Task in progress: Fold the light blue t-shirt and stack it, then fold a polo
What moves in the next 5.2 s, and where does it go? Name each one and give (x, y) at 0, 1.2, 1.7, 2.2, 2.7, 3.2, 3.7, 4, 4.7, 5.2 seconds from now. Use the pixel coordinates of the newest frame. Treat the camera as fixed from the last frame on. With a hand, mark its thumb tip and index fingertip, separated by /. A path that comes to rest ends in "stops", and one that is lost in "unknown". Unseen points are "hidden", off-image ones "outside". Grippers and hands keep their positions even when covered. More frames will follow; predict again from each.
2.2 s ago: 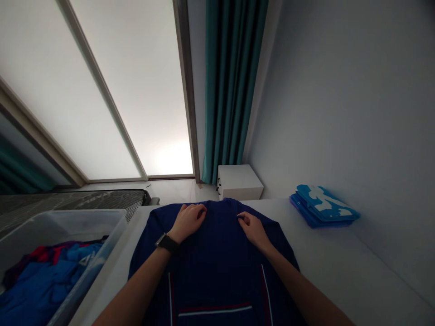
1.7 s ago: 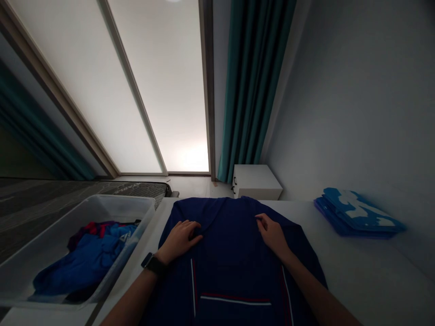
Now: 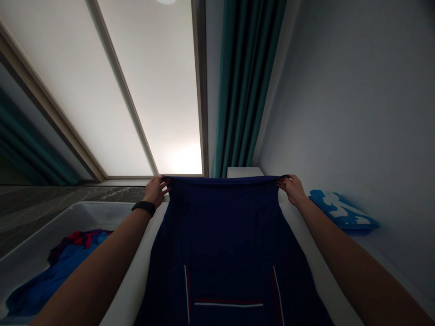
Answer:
navy polo shirt with striped trim: (228, 257) (228, 271) (229, 261) (227, 266) (227, 272) (227, 271) (228, 273) (229, 260) (226, 266) (226, 270)
left hand: (164, 178)/(164, 177) (171, 216)/(166, 215) (173, 171)/(170, 172) unknown
right hand: (282, 177)/(284, 175) (284, 207)/(286, 207) (287, 178)/(286, 175) (286, 189)/(285, 186) (290, 219)/(286, 215) (288, 220)/(283, 217) (286, 192)/(282, 186) (283, 182)/(286, 168) (269, 196)/(272, 184) (253, 216)/(254, 205)

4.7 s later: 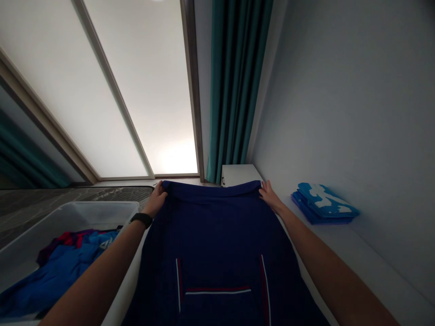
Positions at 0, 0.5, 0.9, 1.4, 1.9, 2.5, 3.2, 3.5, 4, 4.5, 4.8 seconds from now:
left hand: (168, 195)/(166, 181) (177, 204)/(176, 192) (178, 203)/(175, 193) (174, 185)/(177, 179) (173, 198)/(179, 191) (166, 208)/(169, 198) (185, 215)/(189, 212) stops
right hand: (259, 190)/(262, 179) (244, 210)/(245, 200) (258, 208)/(260, 199) (256, 206)/(258, 198) (191, 201)/(193, 191) (228, 182)/(224, 179) (229, 220)/(218, 213) (234, 198)/(227, 198) (234, 196)/(230, 196) (250, 226)/(244, 228) (236, 212)/(234, 209)

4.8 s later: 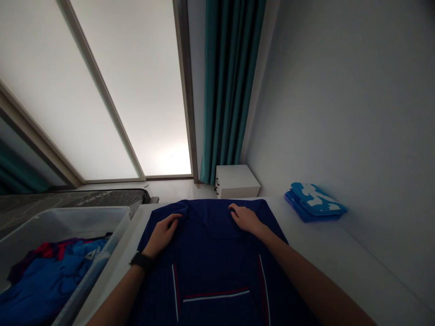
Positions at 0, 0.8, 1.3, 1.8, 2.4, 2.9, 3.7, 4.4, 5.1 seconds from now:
navy polo shirt with striped trim: (214, 264) (216, 255) (216, 255) (217, 255) (218, 267) stops
left hand: (179, 219)/(183, 216) (155, 178)/(156, 174) (152, 176)/(156, 174) (156, 175)/(156, 175) (153, 218)/(153, 212) (147, 212)/(146, 207) (147, 222)/(148, 218) (141, 227)/(142, 222) (171, 223)/(172, 217)
right hand: (233, 213)/(230, 211) (267, 171)/(267, 167) (266, 174)/(266, 171) (267, 177)/(266, 174) (274, 212)/(271, 208) (275, 210)/(272, 206) (277, 218)/(274, 214) (278, 219)/(275, 215) (280, 220)/(276, 217)

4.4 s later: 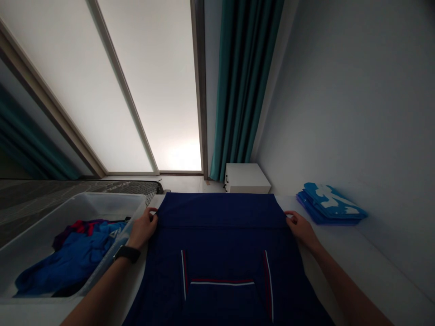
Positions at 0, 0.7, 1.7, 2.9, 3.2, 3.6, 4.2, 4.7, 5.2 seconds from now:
navy polo shirt with striped trim: (224, 261) (222, 260) (221, 245) (221, 245) (221, 245) (221, 246) (221, 249) (222, 256) (222, 260)
left hand: (155, 214)/(156, 210) (182, 213)/(183, 207) (283, 221)/(285, 220) (275, 222)/(280, 218) (275, 222)/(281, 219) (276, 225)/(278, 226) (275, 234)/(278, 222) (255, 232)/(258, 221) (217, 228)/(222, 222)
right hand: (287, 218)/(284, 214) (289, 220)/(285, 216) (296, 225)/(290, 219) (285, 227)/(282, 220) (289, 224)/(283, 222) (296, 228)/(290, 228) (289, 227)/(279, 223) (271, 223)/(264, 218) (238, 225)/(231, 218)

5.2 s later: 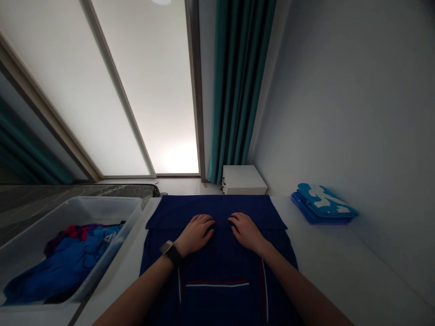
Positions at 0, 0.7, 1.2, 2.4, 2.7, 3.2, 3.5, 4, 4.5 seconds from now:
left hand: (212, 230)/(218, 224) (150, 227)/(153, 216) (130, 226)/(134, 216) (152, 193)/(161, 195) (157, 191)/(165, 196) (159, 192)/(165, 196) (159, 192)/(166, 197) (162, 198)/(167, 198) (161, 198)/(166, 198)
right hand: (234, 226)/(227, 219) (180, 233)/(174, 231) (148, 233)/(149, 227) (169, 203)/(168, 204) (159, 218)/(155, 219) (156, 237)/(148, 233) (154, 238)/(146, 233) (159, 228)/(154, 226) (180, 225)/(179, 223)

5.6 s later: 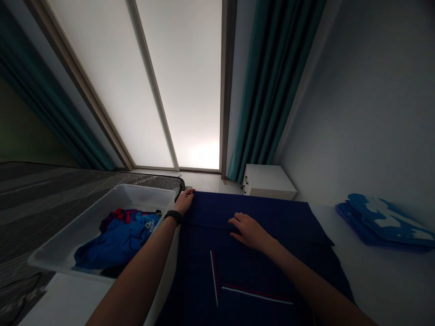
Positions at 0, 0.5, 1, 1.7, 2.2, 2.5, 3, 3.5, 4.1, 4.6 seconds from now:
left hand: (193, 194)/(196, 191) (193, 194)/(197, 193) (192, 197)/(195, 194) (193, 199)/(195, 198) (194, 200)/(196, 197) (203, 200)/(203, 193) (243, 213)/(243, 202) (243, 214)/(243, 202) (211, 203)/(208, 194) (210, 203)/(204, 194)
right hand: (234, 232)/(230, 225) (243, 230)/(236, 230) (259, 221)/(253, 211) (313, 214)/(311, 207) (318, 215)/(308, 205) (303, 211)/(299, 202) (263, 210)/(266, 200) (290, 212)/(295, 202) stops

